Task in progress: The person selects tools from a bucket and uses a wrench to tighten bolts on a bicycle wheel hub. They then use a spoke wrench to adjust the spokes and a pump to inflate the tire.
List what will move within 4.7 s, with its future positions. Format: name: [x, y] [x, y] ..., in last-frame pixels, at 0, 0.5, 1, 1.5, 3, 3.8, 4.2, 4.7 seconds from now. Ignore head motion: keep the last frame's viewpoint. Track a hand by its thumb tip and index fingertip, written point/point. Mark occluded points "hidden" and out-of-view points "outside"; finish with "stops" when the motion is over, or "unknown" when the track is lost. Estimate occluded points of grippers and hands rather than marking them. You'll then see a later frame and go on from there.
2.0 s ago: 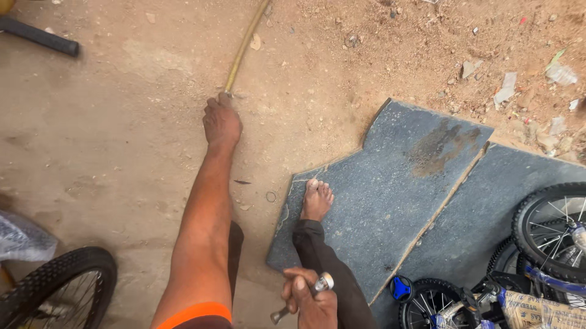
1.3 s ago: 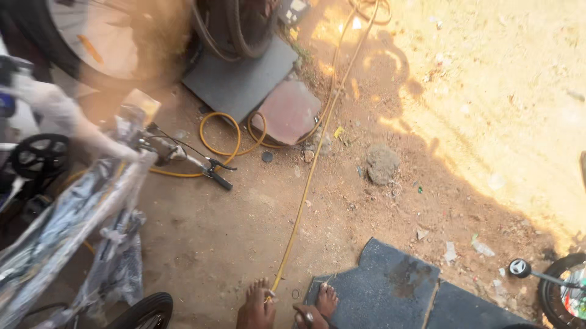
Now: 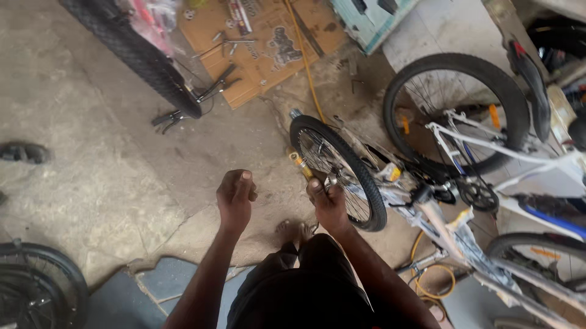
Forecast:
yellow air hose with nozzle: [306, 171] [242, 77] [190, 0] [186, 50] [150, 82] [157, 89] [161, 96] [206, 6]
metal socket wrench: [329, 184] [266, 82] [218, 26] [206, 42] [178, 66] [182, 73] [187, 80] [228, 15]
knobby front wheel of pink bicycle: [142, 55] [142, 55] [134, 75] [140, 84] [130, 95] [134, 96] [130, 93] [124, 74]
left hand: [246, 173]/[250, 177] [190, 132]/[182, 136] [167, 87]/[153, 89] [123, 75]/[131, 83] [70, 41]/[105, 61] [75, 47]/[111, 63] [82, 58]/[115, 70] [85, 34]/[51, 35]
right hand: [312, 180]/[308, 188] [251, 83]/[243, 83] [198, 6]/[193, 8] [193, 43]/[197, 56] [160, 70]/[162, 87] [167, 77]/[168, 94] [171, 84]/[174, 98] [211, 9]/[207, 21]

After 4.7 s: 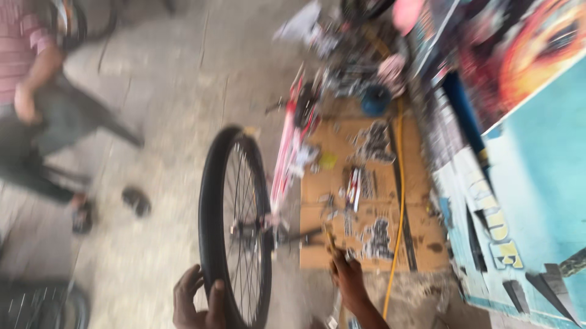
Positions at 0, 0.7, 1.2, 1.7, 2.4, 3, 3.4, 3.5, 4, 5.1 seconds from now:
yellow air hose with nozzle: [332, 245] [301, 270] [303, 283] [273, 300] [349, 327] [337, 303] [332, 285] [333, 286] [340, 292] [319, 294]
metal socket wrench: [346, 265] [286, 308] outside outside outside outside outside outside outside outside
knobby front wheel of pink bicycle: [238, 228] [246, 237] [234, 240] [226, 241] [253, 230] [235, 260] [234, 263] [232, 264] [231, 262] [236, 250]
left hand: [220, 280]/[198, 266] [249, 264]/[246, 247] [221, 323]/[224, 292] outside/[214, 314] [272, 314]/[264, 277] [221, 300]/[228, 280] [215, 312]/[204, 308] outside outside outside/[197, 326]
right hand: [335, 254]/[326, 254] [275, 291]/[274, 303] [267, 318]/outside outside outside outside/[294, 327] [306, 314]/[301, 312] [309, 314]/[302, 311] [313, 322]/[308, 320] outside

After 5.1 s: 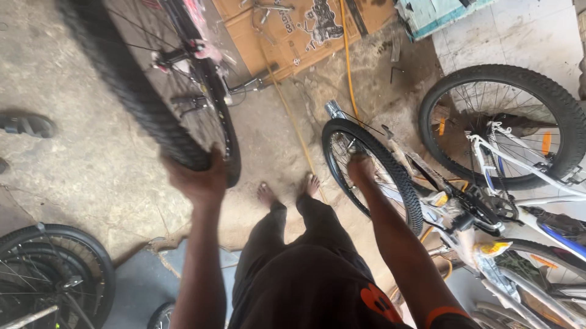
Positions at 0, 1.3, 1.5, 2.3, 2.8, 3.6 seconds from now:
metal socket wrench: [355, 155] [347, 86] [320, 29] outside outside outside
knobby front wheel of pink bicycle: [160, 64] [149, 70] stops
black spoked bicycle wheel: [371, 175] [335, 68] outside outside outside outside
left hand: [214, 147]/[168, 139] [324, 38]/[308, 33] outside outside outside outside
right hand: [353, 160]/[353, 160] [340, 98]/[348, 95] [311, 34]/[319, 33] outside outside outside

